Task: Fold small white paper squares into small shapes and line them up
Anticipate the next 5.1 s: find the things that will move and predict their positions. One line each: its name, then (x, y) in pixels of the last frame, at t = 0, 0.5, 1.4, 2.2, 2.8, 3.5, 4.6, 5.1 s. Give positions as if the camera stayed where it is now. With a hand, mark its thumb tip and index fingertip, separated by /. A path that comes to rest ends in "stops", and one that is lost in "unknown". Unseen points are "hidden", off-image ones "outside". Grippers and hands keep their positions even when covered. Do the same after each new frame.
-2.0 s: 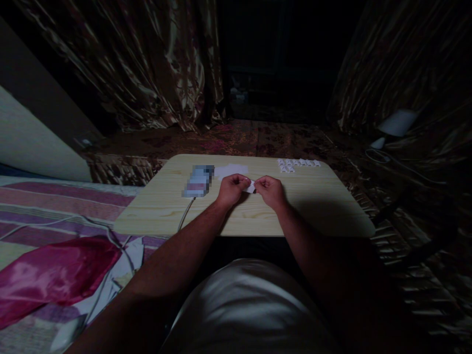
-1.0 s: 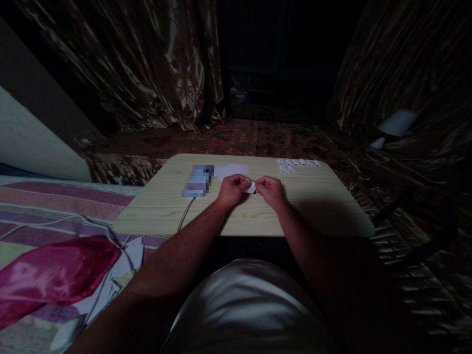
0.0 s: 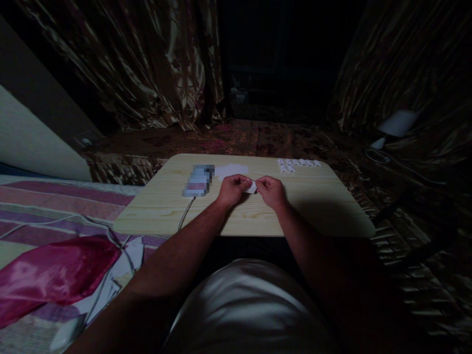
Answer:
left hand: (254, 182)/(251, 183) (253, 184)/(249, 186) (253, 183)/(249, 183) (250, 183)/(249, 183) (253, 186)/(249, 189) (254, 191)/(249, 193) (249, 180)/(248, 186) (251, 183)/(248, 184)

